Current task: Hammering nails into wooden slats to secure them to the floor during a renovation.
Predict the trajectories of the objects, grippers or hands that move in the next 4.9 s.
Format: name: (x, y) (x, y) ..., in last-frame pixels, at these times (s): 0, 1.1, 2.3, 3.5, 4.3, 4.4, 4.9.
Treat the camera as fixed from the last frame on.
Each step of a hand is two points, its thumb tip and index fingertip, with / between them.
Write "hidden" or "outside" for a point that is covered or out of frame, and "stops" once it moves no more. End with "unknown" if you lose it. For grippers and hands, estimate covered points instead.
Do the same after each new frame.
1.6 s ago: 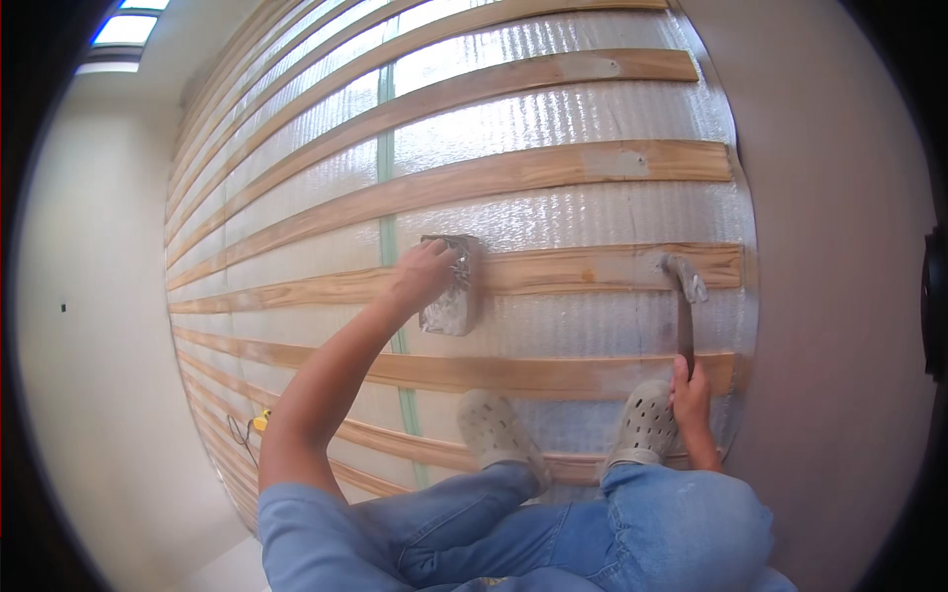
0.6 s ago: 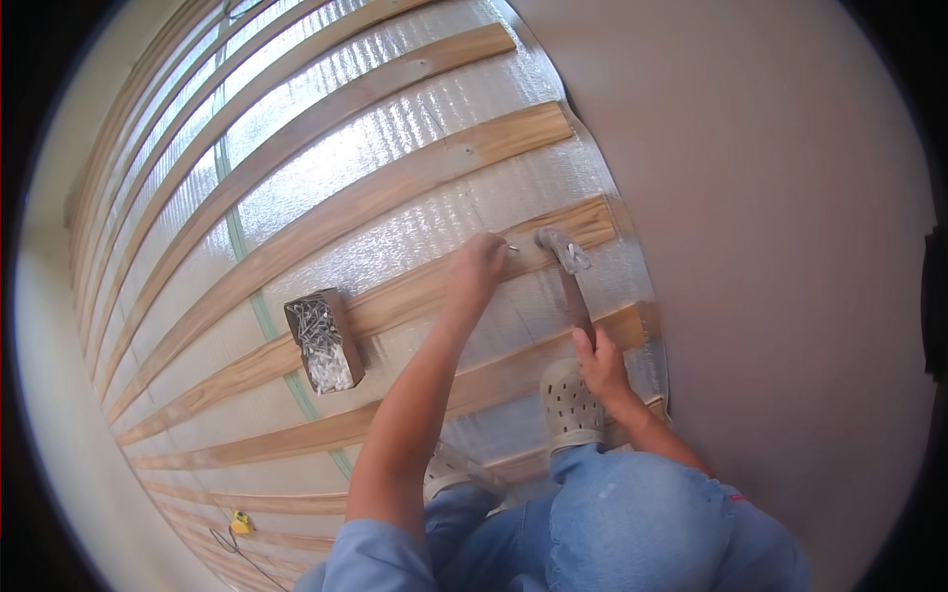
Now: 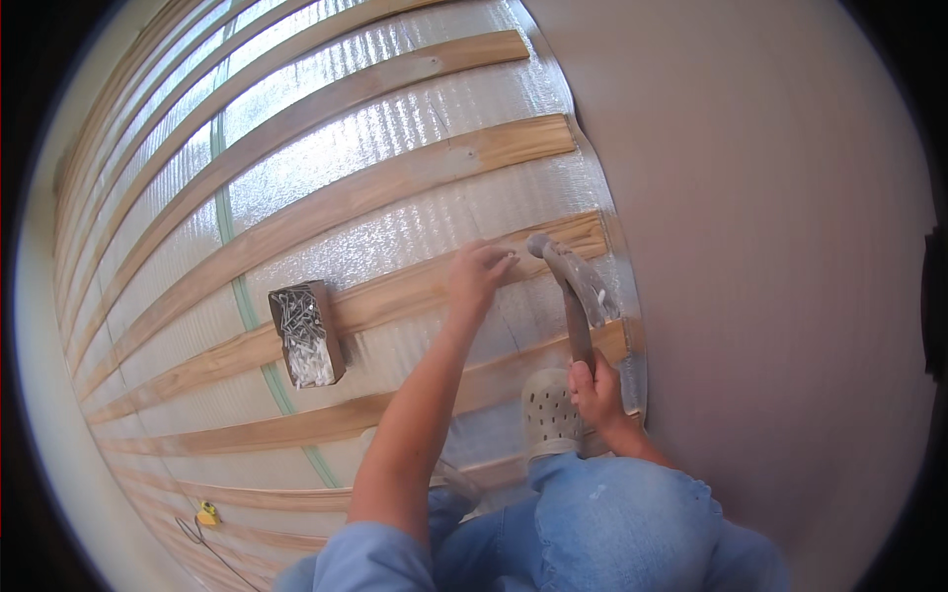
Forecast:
claw hammer with wooden handle: (575, 302) (606, 297) (612, 307) (567, 290) (582, 274) (572, 274) (540, 245)
left hand: (511, 261)/(507, 254) (467, 293)/(466, 239) (467, 291)/(467, 241) (466, 294)/(465, 243) (457, 284)/(457, 234) (442, 290)/(450, 249) (246, 347)/(237, 303)
right hand: (572, 365)/(570, 361) (582, 355)/(584, 344) (585, 374)/(595, 356) (580, 341)/(591, 343) (585, 320)/(593, 335) (580, 319)/(586, 333) (529, 292)/(536, 305)

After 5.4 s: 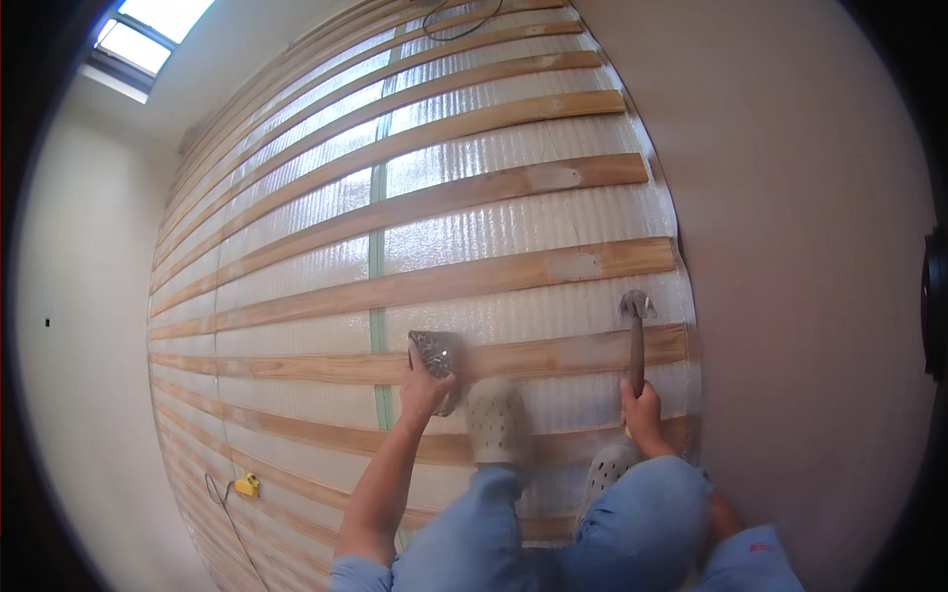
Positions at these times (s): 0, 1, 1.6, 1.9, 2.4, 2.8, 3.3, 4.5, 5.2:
claw hammer with wooden handle: (637, 343) (630, 351) (631, 351) (631, 351) (633, 352) (626, 351) (624, 351) (650, 285) (622, 289)
small box of nails and wall plugs: (436, 367) (443, 270) stops
left hand: (458, 378)/(407, 342) (454, 278)/(415, 249) (427, 291)/(427, 284) (423, 289)/(421, 287) (422, 279)/(423, 275) (558, 262)/(558, 257) (581, 257)/(580, 255) (566, 283)/(559, 248) (563, 286)/(557, 252)
right hand: (623, 381)/(627, 394) (619, 390)/(627, 392) (622, 390)/(628, 395) (623, 390)/(630, 395) (622, 392)/(628, 395) (618, 392)/(625, 395) (616, 391)/(623, 394) (648, 341)/(643, 351) (628, 334)/(633, 345)

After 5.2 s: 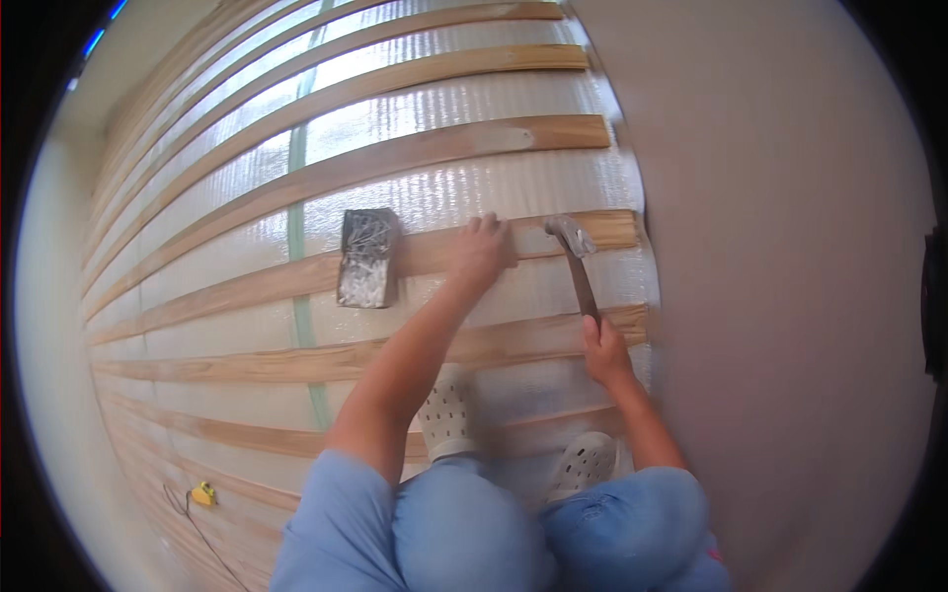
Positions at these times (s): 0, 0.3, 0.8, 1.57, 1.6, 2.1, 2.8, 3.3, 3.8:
claw hammer with wooden handle: (578, 268) (582, 287) (577, 319) (572, 316) (574, 315) (574, 318) (591, 275) (715, 311) (725, 356)
steel nail: hidden hidden hidden (401, 210) (425, 206) (537, 233) (549, 231) stops
left hand: (509, 263)/(504, 225) (473, 232)/(467, 218) (372, 245)/(370, 246) (396, 215)/(391, 216) (424, 216)/(418, 215) (536, 238)/(532, 233) (545, 240)/(538, 233) (501, 257)/(493, 216) (494, 266)/(488, 222)
right hand: (585, 318)/(588, 328) (590, 339)/(589, 356) (577, 363)/(580, 370) (577, 362)/(578, 366) (577, 362)/(579, 367) (578, 363)/(581, 370) (591, 336)/(587, 349) (634, 355)/(627, 330) (633, 359)/(623, 322)

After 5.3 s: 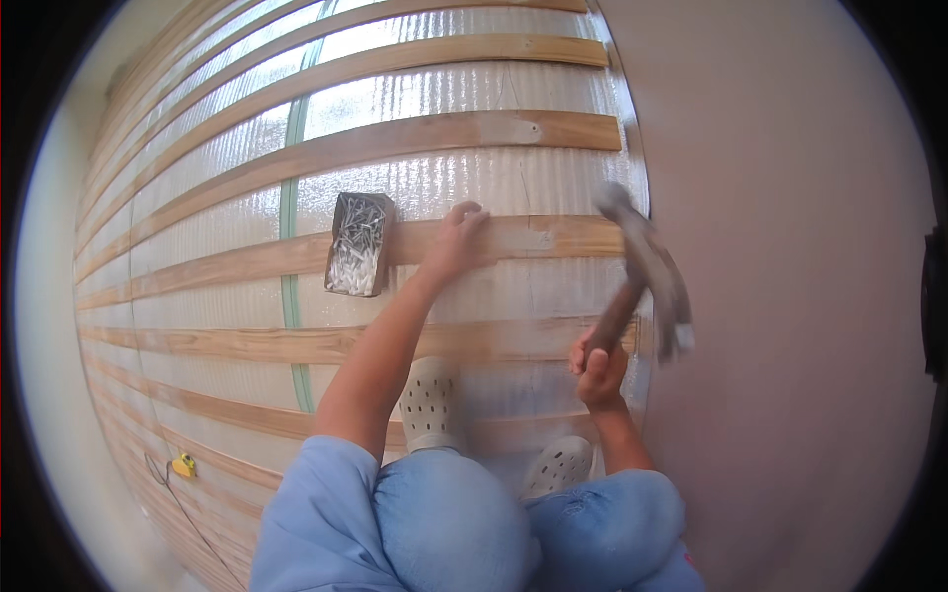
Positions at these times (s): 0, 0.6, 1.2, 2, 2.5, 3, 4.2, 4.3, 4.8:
claw hammer with wooden handle: (634, 281) (563, 287) (581, 279) (624, 321) (535, 255) (563, 230) (560, 244) (565, 240) (556, 165)
left hand: (486, 260)/(482, 214) (485, 266)/(481, 222) (486, 264)/(484, 212) (371, 260)/(366, 245) (353, 262)/(351, 260) (464, 167)/(463, 168) (526, 141)/(530, 136) (518, 140)/(520, 127) (489, 160)/(496, 128)
right hand: (591, 349)/(577, 348) (570, 332)/(577, 339) (581, 334)/(584, 347) (607, 398)/(610, 410) (536, 310)/(544, 329) (553, 282)/(558, 298) (551, 296)/(555, 306) (557, 290)/(558, 304) (566, 214)/(568, 232)

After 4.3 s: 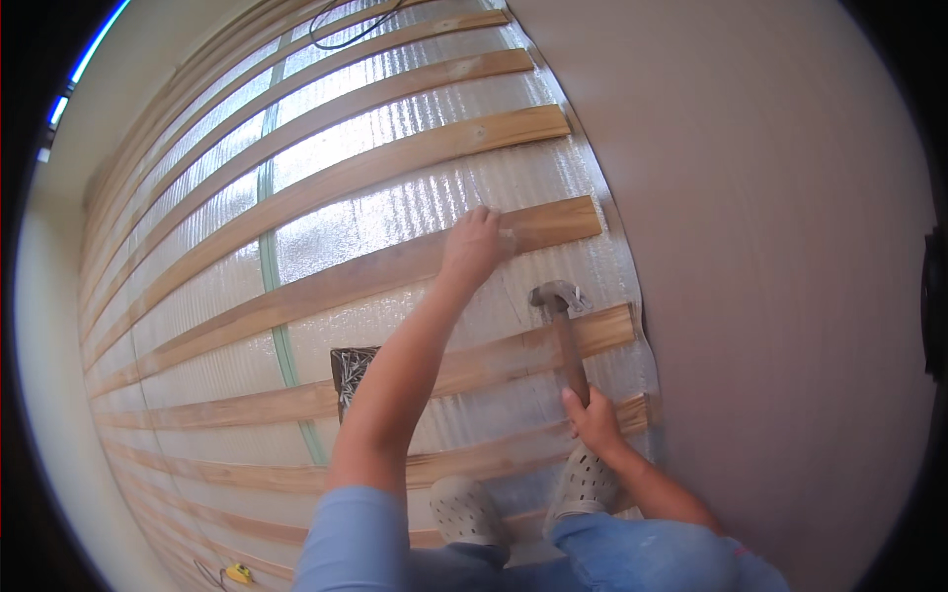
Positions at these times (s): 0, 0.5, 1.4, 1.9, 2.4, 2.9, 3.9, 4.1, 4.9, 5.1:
claw hammer with wooden handle: (566, 337) (542, 264) (573, 322) (573, 331) (569, 334) (563, 338) (549, 267) (608, 230) (583, 268) (596, 218)
left hand: (498, 241)/(497, 226) (473, 266)/(473, 231) (385, 312)/(374, 314) (364, 376)/(360, 376) (418, 299)/(410, 296) (503, 231)/(499, 228) (510, 240)/(507, 234) (507, 241)/(504, 230) (462, 264)/(454, 225) (456, 268)/(445, 229)
right hand: (566, 393)/(570, 401) (562, 319)/(567, 332) (575, 375)/(585, 380) (574, 382)/(584, 379) (572, 384)/(582, 378) (569, 389)/(580, 385) (566, 322)/(570, 332) (602, 319)/(583, 322) (582, 321)/(582, 329) (584, 295)/(571, 308)

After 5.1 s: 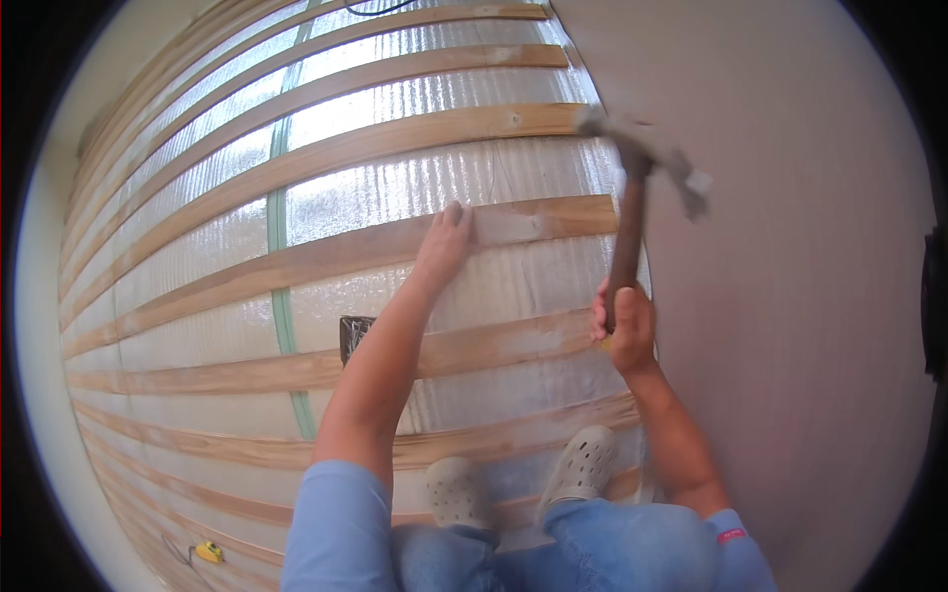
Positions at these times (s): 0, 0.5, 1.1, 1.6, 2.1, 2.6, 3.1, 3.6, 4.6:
claw hammer with wooden handle: (633, 219) (721, 266) (577, 240) (619, 229) (565, 246) (595, 251) (626, 373) (597, 306) (483, 262)
small box of nails and wall plugs: (355, 340) (355, 340) (355, 340) (355, 340) (355, 340) (355, 340) (355, 340) (355, 340) (375, 363)
left hand: (475, 248)/(471, 208) (476, 247)/(472, 207) (480, 251)/(475, 211) (476, 250)/(472, 210) (477, 254)/(474, 211) (480, 249)/(475, 207) (477, 233)/(479, 217) (464, 262)/(466, 233) (395, 372)/(346, 328)
right hand: (615, 287)/(595, 299) (642, 315)/(615, 310) (596, 294)/(592, 310) (611, 291)/(597, 314) (587, 297)/(581, 325) (594, 298)/(596, 323) (628, 427)/(621, 443) (600, 375)/(600, 388) (493, 312)/(504, 314)

